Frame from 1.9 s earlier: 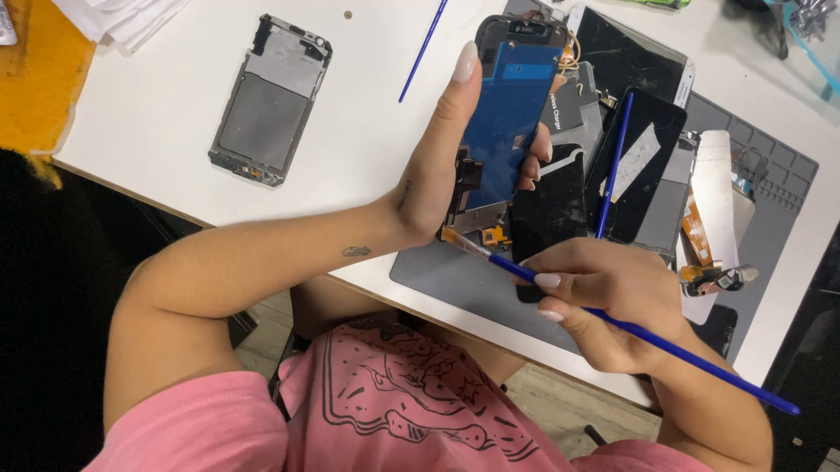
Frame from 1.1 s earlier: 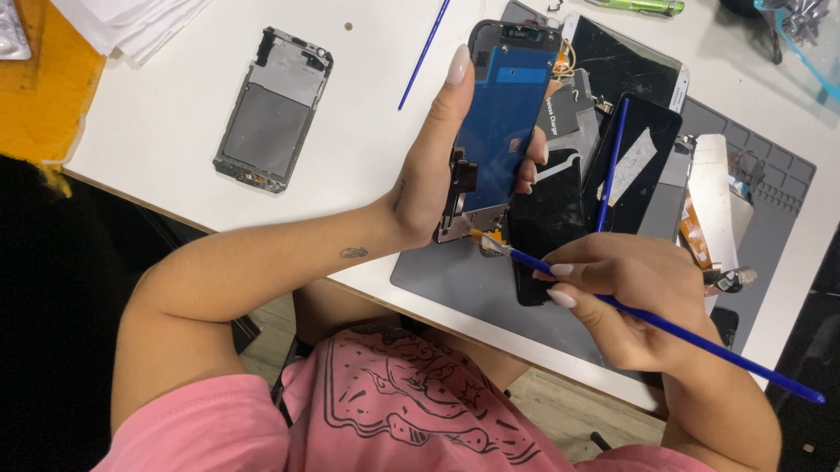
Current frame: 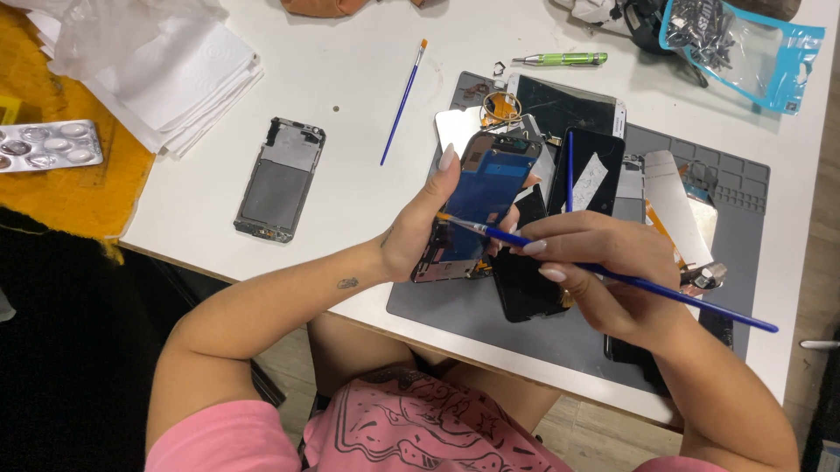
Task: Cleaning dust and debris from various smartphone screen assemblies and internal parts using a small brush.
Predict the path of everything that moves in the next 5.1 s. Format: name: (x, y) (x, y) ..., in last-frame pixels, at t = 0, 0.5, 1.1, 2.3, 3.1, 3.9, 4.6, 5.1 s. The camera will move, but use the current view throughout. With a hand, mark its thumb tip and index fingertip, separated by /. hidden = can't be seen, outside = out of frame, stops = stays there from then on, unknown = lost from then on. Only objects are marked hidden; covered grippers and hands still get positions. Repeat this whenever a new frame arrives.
phone screen assembly with blue backing: (478, 203) (489, 211) (506, 190) (278, 158) (278, 177) stops
blue paintbrush with medium flat tip: (608, 273) (709, 224) (619, 232) (605, 285) (479, 252) (387, 98) stops
blue paintbrush with wide bristles: (570, 203) (570, 203) (570, 203) (570, 203) (570, 203) (573, 213) (609, 178) (693, 190)
left hand: (446, 149)/(537, 182) (472, 170)/(538, 191) (527, 239)/(492, 138) (312, 170)/(236, 128) (454, 270)/(431, 249) (379, 113)/(354, 142) (524, 208)/(515, 178) (516, 184)/(503, 179)
right hand: (550, 262)/(537, 255) (686, 201)/(655, 174) (557, 214)/(598, 218) (575, 286)/(580, 276) (488, 264)/(480, 253) (574, 231)/(594, 239) (600, 222)/(611, 222) (710, 193)/(719, 207)

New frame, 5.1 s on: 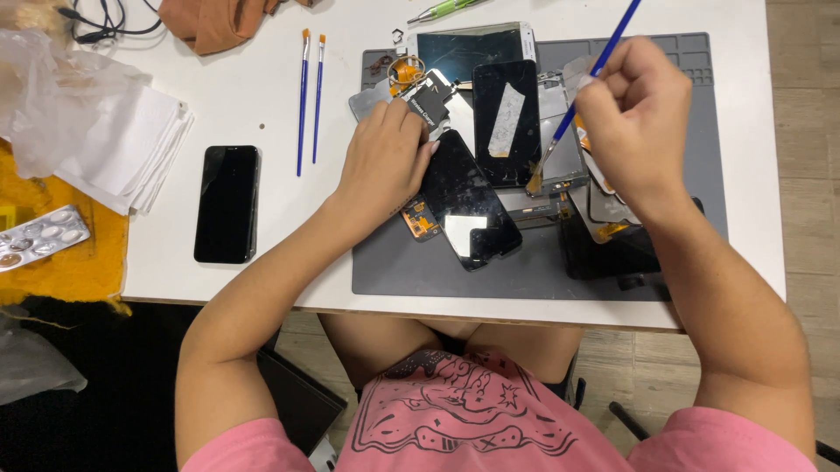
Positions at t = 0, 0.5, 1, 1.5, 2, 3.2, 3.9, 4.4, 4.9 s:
blue paintbrush with wide bristles: (587, 89) (732, 79) (779, 55) (598, 116) (510, 189) (516, 169) (594, 139) (568, 162) (579, 191)
black phone display with orange flex tab: (466, 201) (466, 201) (466, 201) (466, 201) (453, 204) (448, 157) (421, 161) (435, 174) (432, 178)
small thin silver bracket: (436, 135) (513, 66) (554, 57) (592, 48) stops
left hand: (432, 142)/(417, 141) (504, 75)/(488, 70) (576, 31)/(585, 39) (461, 112)/(445, 122) (424, 154)/(414, 144) (424, 163)/(476, 134) (413, 147)/(474, 165) (411, 145)/(484, 186) (410, 148)/(484, 193)
right hand: (594, 86)/(602, 97) (761, 51)/(757, 65) (784, 46)/(780, 62) (593, 137)/(590, 142) (484, 224)/(514, 213) (496, 190)/(492, 209) (523, 151)/(529, 136) (517, 158)/(529, 145) (527, 158)/(533, 163)

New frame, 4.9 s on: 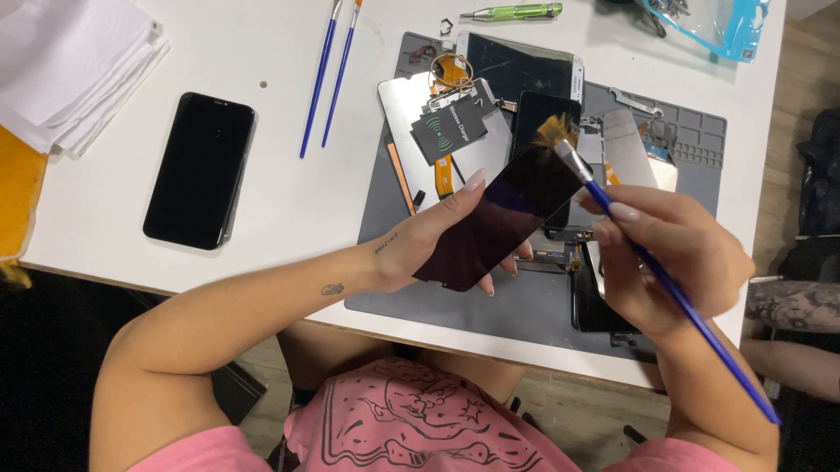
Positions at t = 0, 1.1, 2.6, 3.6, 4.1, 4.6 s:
blue paintbrush with wide bristles: (656, 269) (662, 269) (673, 275) (621, 289) (613, 286) (608, 277)
black phone display with orange flex tab: (500, 216) (488, 200) (490, 181) stops
left hand: (481, 175)/(534, 237) (469, 156)/(524, 214) (459, 136)/(524, 187) (465, 149)/(524, 190) (473, 147)/(523, 217) (477, 148)/(524, 214)
right hand: (608, 221)/(601, 221) (578, 222)/(598, 235) (592, 220)/(614, 237) (562, 230)/(568, 247) (555, 233)/(568, 252) (562, 229)/(565, 241)

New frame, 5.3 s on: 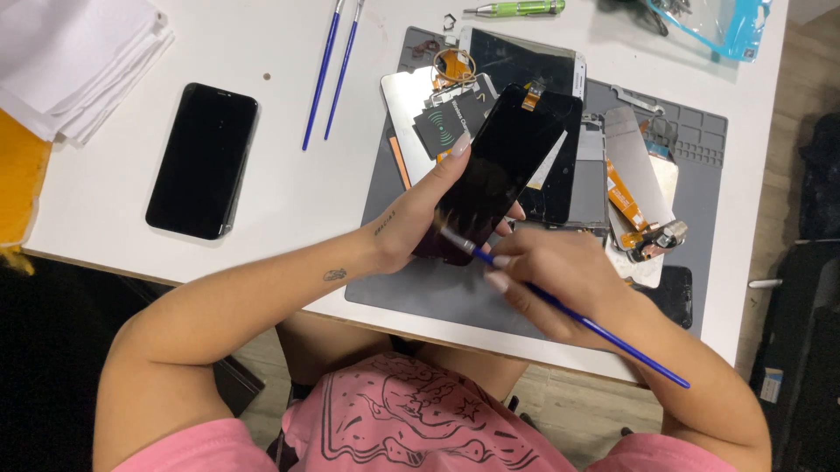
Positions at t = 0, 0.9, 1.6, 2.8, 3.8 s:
blue paintbrush with wide bristles: (560, 305) (559, 306) (582, 320) (603, 316) (602, 264)
black phone display with orange flex tab: (495, 174) (479, 157) (474, 150) (475, 153) (470, 146)
left hand: (464, 137)/(519, 198) (443, 129)/(512, 183) (441, 120)/(503, 162) (442, 120)/(508, 190) (433, 118)/(495, 164)
right hand: (494, 278)/(504, 283) (494, 275)/(501, 277) (500, 288)/(521, 293) (517, 282)/(530, 283) (547, 215)/(553, 224)

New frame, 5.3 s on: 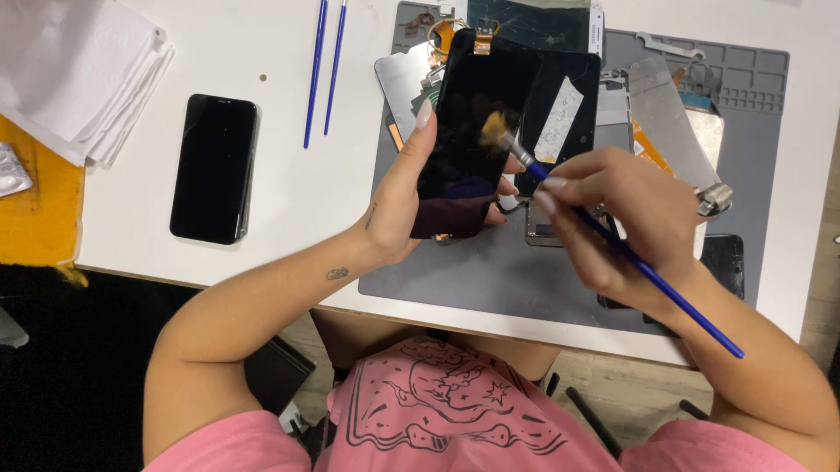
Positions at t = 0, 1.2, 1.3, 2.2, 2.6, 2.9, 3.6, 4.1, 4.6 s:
blue paintbrush with wide bristles: (614, 241) (633, 227) (656, 208) (660, 234) (672, 234) (675, 215) (693, 221) (713, 234) (697, 249)
black phone display with orange flex tab: (472, 135) (488, 155) (487, 159) (503, 179) (499, 176) (498, 175) (488, 166) (486, 158) (484, 158)
left hand: (427, 110)/(503, 137) (447, 128)/(521, 161) (450, 127)/(527, 163) (472, 146)/(534, 190) (469, 145)/(531, 183) (462, 136)/(533, 176) (455, 129)/(528, 171) (449, 125)/(524, 167) (446, 122)/(523, 158)
right hand: (547, 189)/(555, 199) (561, 180)/(580, 187) (596, 147)/(609, 167) (580, 187)/(592, 200) (574, 198)/(588, 203) (584, 176)/(601, 180) (612, 157)/(632, 177) (610, 171)/(637, 182) (588, 199)/(609, 208)

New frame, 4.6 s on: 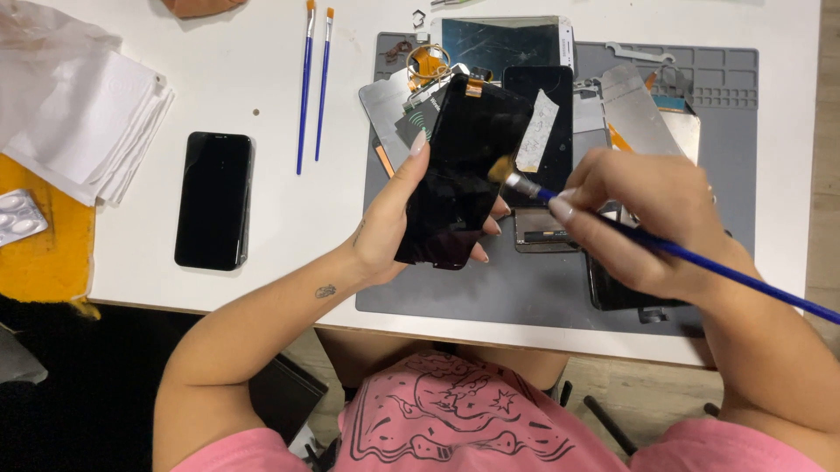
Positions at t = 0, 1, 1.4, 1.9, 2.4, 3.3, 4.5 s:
blue paintbrush with wide bristles: (667, 248) (622, 256) (605, 285) (587, 283) (561, 277) (566, 258) (543, 291)
black phone display with orange flex tab: (463, 173) (472, 179) (475, 180) (478, 185) (461, 176) (437, 156) (410, 146)
left hand: (423, 142)/(502, 170) (434, 149)/(502, 180) (442, 157)/(507, 183) (449, 163)/(507, 196) (427, 147)/(496, 204) (400, 140)/(476, 174) (358, 127)/(457, 158)
right hand: (561, 206)/(582, 214) (539, 215)/(552, 222) (519, 248)/(537, 253) (511, 249)/(523, 250) (498, 252)/(492, 248) (492, 237)/(506, 241) (474, 274)/(484, 272)

